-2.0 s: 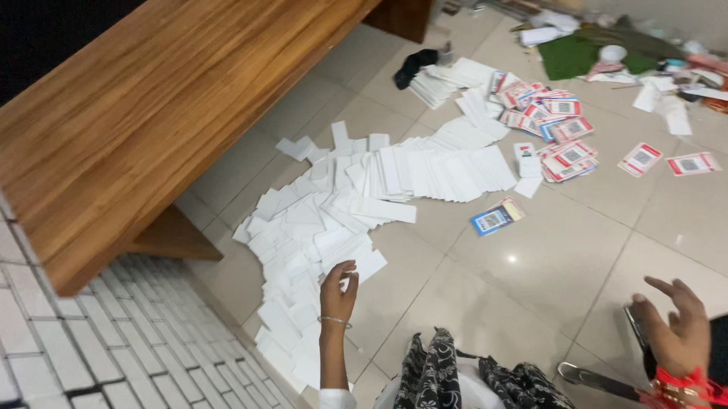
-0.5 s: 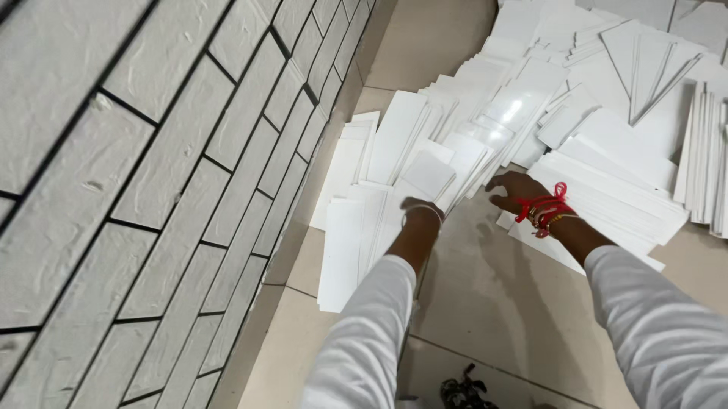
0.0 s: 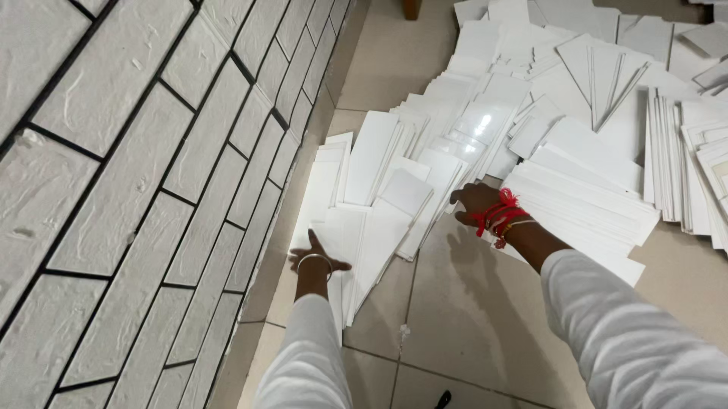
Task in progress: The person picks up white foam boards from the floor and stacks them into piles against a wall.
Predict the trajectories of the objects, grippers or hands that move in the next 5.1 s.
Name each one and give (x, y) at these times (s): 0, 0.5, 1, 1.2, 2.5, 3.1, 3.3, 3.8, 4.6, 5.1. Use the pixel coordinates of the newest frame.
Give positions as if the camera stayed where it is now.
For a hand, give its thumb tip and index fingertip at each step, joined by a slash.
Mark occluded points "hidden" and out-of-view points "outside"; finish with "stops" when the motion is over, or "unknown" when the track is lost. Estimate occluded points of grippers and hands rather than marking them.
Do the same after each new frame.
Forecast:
bunch of white foam boards: (362, 252) (374, 238) (377, 232) (414, 192) (499, 223) (464, 249) (373, 290) (331, 338) (298, 338) (283, 336)
left hand: (350, 266)/(309, 227) (397, 270)/(360, 216) (386, 263)/(356, 209) (424, 228)/(377, 171) (519, 242)/(471, 191) (464, 259)/(449, 245) (352, 288)/(346, 281) (305, 331)/(295, 333) (313, 362)/(271, 326) (301, 347)/(278, 317)
right hand: (457, 216)/(454, 199) (469, 222)/(463, 205) (468, 228)/(459, 209) (444, 198)/(443, 173) (501, 224)/(497, 199) (499, 247)/(490, 212) (452, 303)/(431, 254) (367, 355)/(371, 337) outside (348, 385)/(339, 380)

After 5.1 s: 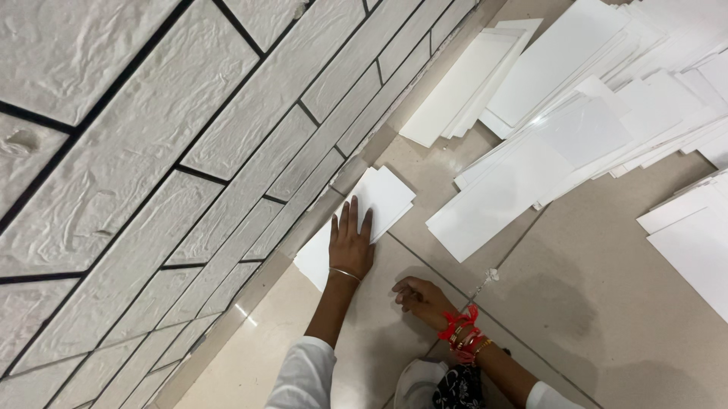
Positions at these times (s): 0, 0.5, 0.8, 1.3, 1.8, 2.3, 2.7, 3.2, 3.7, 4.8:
bunch of white foam boards: (519, 184) (519, 184) (533, 175) (538, 177) (506, 217) (521, 234) (541, 240) (539, 244) (425, 225) (345, 218)
left hand: (372, 247)/(364, 209) (403, 230)/(389, 198) (518, 227)/(494, 157) (535, 213)/(520, 154) (496, 262)/(462, 204) (535, 255)/(473, 192) (549, 263)/(502, 206) (546, 277)/(503, 212) (426, 267)/(390, 206) (376, 232)/(349, 199)
right hand: (405, 300)/(396, 292) (449, 265)/(440, 252) (530, 234)/(523, 231) (532, 240)/(520, 235) (543, 243)/(528, 242) (518, 244)/(522, 223) (527, 245)/(532, 228) (534, 237)/(544, 226) (452, 236)/(457, 211) (457, 249)/(453, 239)

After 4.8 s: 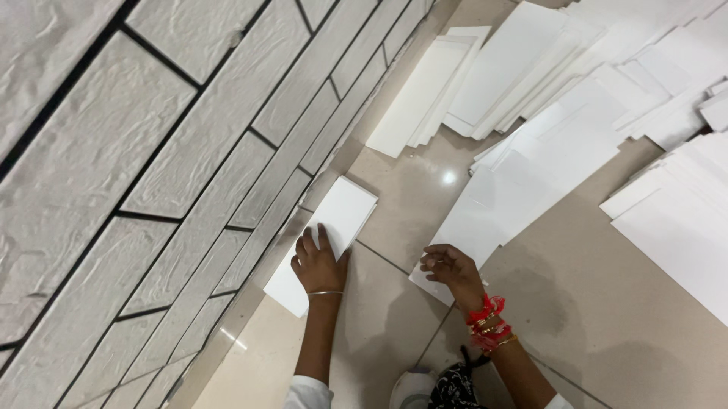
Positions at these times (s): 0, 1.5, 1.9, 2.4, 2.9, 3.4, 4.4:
bunch of white foam boards: (506, 199) (576, 183) (577, 185) (504, 222) (495, 212) (446, 213) (322, 242)
left hand: (352, 254)/(320, 226) (571, 212)/(555, 155) (537, 212)/(519, 195) (516, 231)/(476, 177) (497, 244)/(446, 186) (458, 252)/(401, 203) (361, 256)/(338, 211)
right hand: (431, 262)/(427, 252) (549, 241)/(542, 233) (559, 220)/(567, 211) (505, 222)/(507, 207) (511, 219)/(509, 207) (462, 225)/(457, 210) (427, 256)/(423, 246)

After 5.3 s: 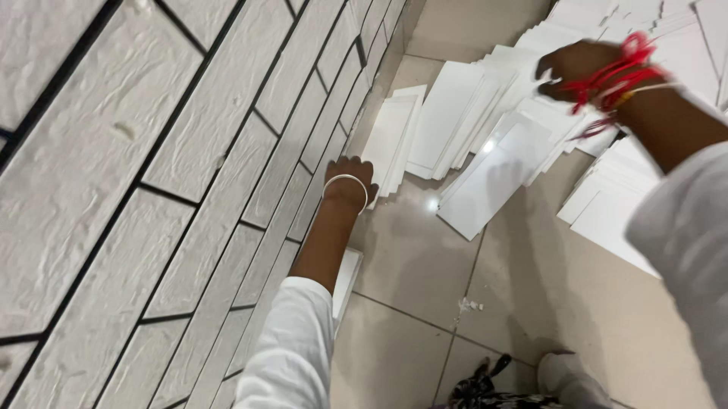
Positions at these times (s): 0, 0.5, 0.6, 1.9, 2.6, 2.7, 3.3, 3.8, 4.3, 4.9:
bunch of white foam boards: (389, 142) (390, 139) (391, 138) (398, 115) (403, 179) (401, 185) (389, 155) (347, 261) (326, 286) (315, 286)
left hand: (374, 188)/(362, 177) (419, 163)/(390, 151) (415, 172)/(382, 147) (391, 145)/(375, 130) (392, 178)/(377, 160) (389, 176)/(374, 156) (425, 211)/(347, 171) (373, 291)/(319, 250) (353, 309)/(308, 271) (359, 285)/(393, 261)
right hand: (542, 91)/(544, 76) (423, 145)/(426, 142) (426, 144)/(426, 141) (415, 128)/(404, 106) (406, 177)/(412, 158) (407, 175)/(410, 162) (407, 133)/(408, 133) (391, 230)/(389, 220) (408, 217)/(406, 218) (408, 233)/(406, 228)

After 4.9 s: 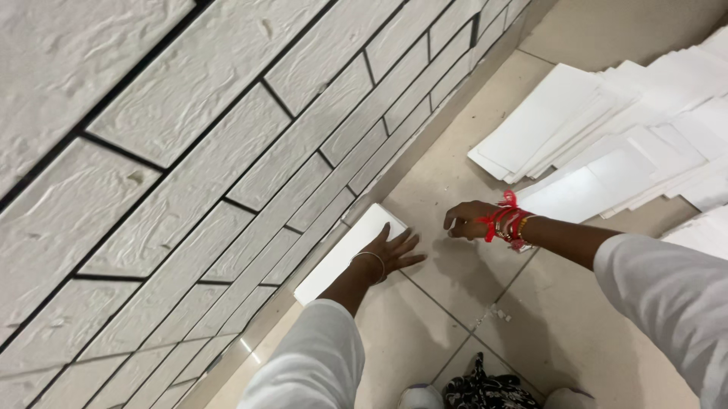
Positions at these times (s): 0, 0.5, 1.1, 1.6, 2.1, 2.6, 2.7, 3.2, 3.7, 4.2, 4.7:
bunch of white foam boards: (535, 119) (535, 119) (555, 84) (517, 115) (511, 133) (486, 177) (481, 180) (461, 177) (409, 220) (351, 250) (352, 247)
left hand: (387, 265)/(427, 255) (421, 228)/(435, 192) (534, 150)/(494, 109) (496, 166)/(463, 156) (497, 197)/(460, 157) (483, 198)/(458, 150) (475, 192)/(454, 152) (456, 196)/(431, 153) (417, 262)/(377, 216) (374, 282)/(337, 242) (396, 269)/(422, 255)
right hand: (451, 234)/(449, 228) (518, 208)/(515, 200) (550, 213)/(536, 175) (549, 216)/(533, 179) (500, 153)/(500, 147) (488, 193)/(487, 187) (485, 192)/(484, 186) (475, 185)/(483, 185) (425, 230)/(423, 232) (458, 270)/(452, 268) (462, 266)/(455, 267)

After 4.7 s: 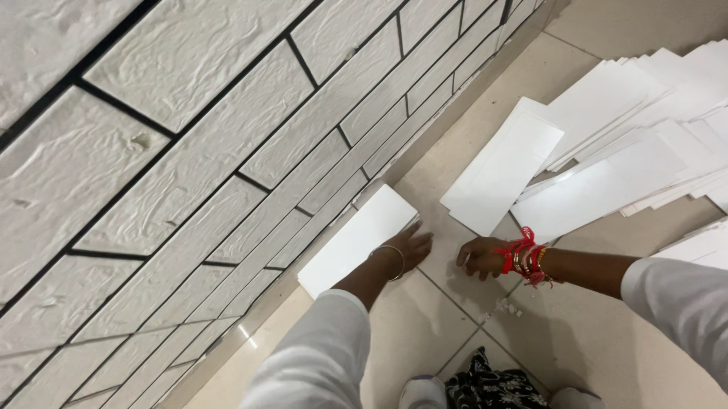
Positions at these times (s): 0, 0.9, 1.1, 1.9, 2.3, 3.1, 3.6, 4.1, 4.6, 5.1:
bunch of white foam boards: (503, 166) (508, 147) (512, 156) (619, 166) (634, 196) (550, 160) (515, 178) (464, 197) (358, 241) (361, 230)
left hand: (400, 264)/(427, 250) (502, 180)/(465, 135) (494, 181)/(462, 154) (583, 200)/(566, 158) (602, 224)/(602, 182) (494, 184)/(489, 160) (488, 189)/(477, 140) (472, 253)/(425, 184) (373, 280)/(345, 221) (358, 258)/(351, 240)
right hand: (469, 265)/(461, 265) (615, 180)/(630, 150) (637, 198)/(651, 178) (588, 224)/(581, 225) (604, 226)/(601, 246) (518, 186)/(515, 172) (508, 190)/(508, 175) (471, 208)/(470, 206) (430, 264)/(427, 258) (459, 265)/(453, 263)

